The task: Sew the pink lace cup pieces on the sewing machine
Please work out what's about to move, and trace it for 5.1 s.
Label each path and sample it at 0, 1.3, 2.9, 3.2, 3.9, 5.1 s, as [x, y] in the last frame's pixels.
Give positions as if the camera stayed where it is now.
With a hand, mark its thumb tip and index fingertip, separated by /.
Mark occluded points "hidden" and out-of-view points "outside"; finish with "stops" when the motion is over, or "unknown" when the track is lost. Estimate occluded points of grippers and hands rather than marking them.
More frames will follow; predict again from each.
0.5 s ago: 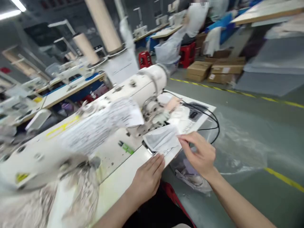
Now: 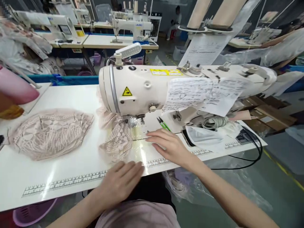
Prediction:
pink lace cup piece: [117, 143] [122, 136] [125, 141] [125, 140] [125, 140] [125, 138]
left hand: [136, 175]/[144, 168] [120, 137]/[123, 137] [122, 137]/[125, 129] [124, 137]/[125, 129] [125, 137]/[127, 127] [121, 135]/[128, 130]
right hand: [155, 142]/[146, 141] [129, 137]/[127, 134] [131, 134]/[128, 136] unknown

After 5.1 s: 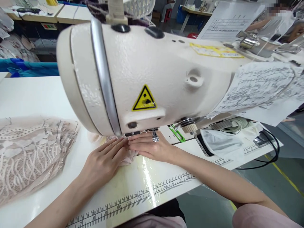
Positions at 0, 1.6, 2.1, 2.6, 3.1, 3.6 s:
pink lace cup piece: [126, 154] [128, 147] [130, 146] [131, 147] [125, 148] [125, 151]
left hand: [121, 154]/[130, 146] [122, 149]/[125, 139] [123, 149]/[126, 138] [123, 153]/[130, 145] [120, 151]/[123, 147] [121, 152]/[125, 144]
right hand: [135, 148]/[129, 148] [136, 141]/[130, 138] unknown

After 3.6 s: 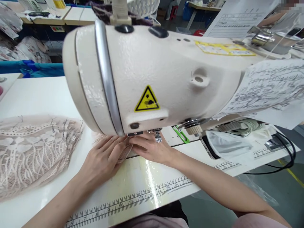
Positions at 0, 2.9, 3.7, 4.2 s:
pink lace cup piece: [127, 150] [130, 147] [123, 145] [123, 148]
left hand: [123, 152]/[128, 144] [123, 149]/[131, 138] [121, 148]/[127, 137] [121, 148]/[126, 139]

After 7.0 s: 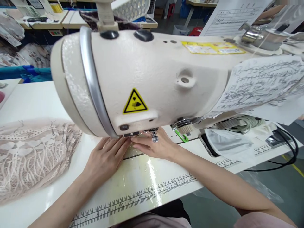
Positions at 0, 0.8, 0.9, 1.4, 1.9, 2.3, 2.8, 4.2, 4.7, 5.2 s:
pink lace cup piece: [129, 139] [100, 138] [99, 138] [96, 137] [96, 135] [92, 130] [96, 111] hidden hidden hidden
pink lace cup piece: [34, 157] [34, 157] [34, 157] [34, 157] [34, 157] [34, 157] [34, 157] [134, 176] [123, 163] [121, 163]
left hand: [123, 149]/[130, 139] [122, 146]/[126, 138] [122, 146]/[126, 138] [121, 146]/[124, 136] [121, 146]/[123, 135] [120, 142]/[121, 135] [84, 133]/[88, 116] [130, 158]/[134, 140] [125, 148]/[128, 136] [124, 147]/[131, 134]
right hand: [133, 145]/[130, 139] [130, 150]/[125, 137] [129, 150]/[124, 136] [129, 149]/[125, 134] [129, 147]/[127, 131] [135, 139]/[130, 132] [133, 141]/[134, 138] [141, 138]/[135, 144] [136, 137]/[132, 138] [140, 137]/[131, 138]

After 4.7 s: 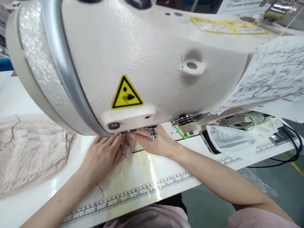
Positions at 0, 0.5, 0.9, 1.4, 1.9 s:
pink lace cup piece: [119, 161] [118, 160] [119, 158] [118, 156] [107, 151]
left hand: [122, 144]/[126, 133] [121, 144]/[129, 130] [121, 143]/[128, 130] [121, 145]/[128, 131] [90, 190]/[101, 180]
right hand: [134, 134]/[130, 135] [138, 133]/[128, 134] [139, 134]/[129, 133] [137, 133]/[129, 134] [138, 142]/[131, 148]

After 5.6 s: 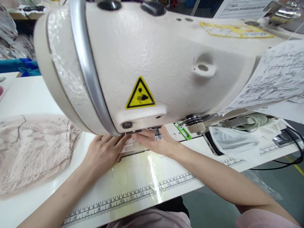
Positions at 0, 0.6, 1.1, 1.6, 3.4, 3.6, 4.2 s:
pink lace cup piece: [127, 147] [122, 147] [122, 146] [125, 144] [129, 139] [127, 140] [123, 143]
left hand: [123, 144]/[128, 135] [118, 146]/[126, 136] [119, 146]/[125, 135] [122, 146]/[124, 135] [118, 144]/[128, 140] [120, 143]/[125, 141] [119, 149]/[121, 146]
right hand: [140, 133]/[133, 135] [134, 137]/[131, 139] [134, 140]/[131, 143] [134, 138]/[132, 140] unknown

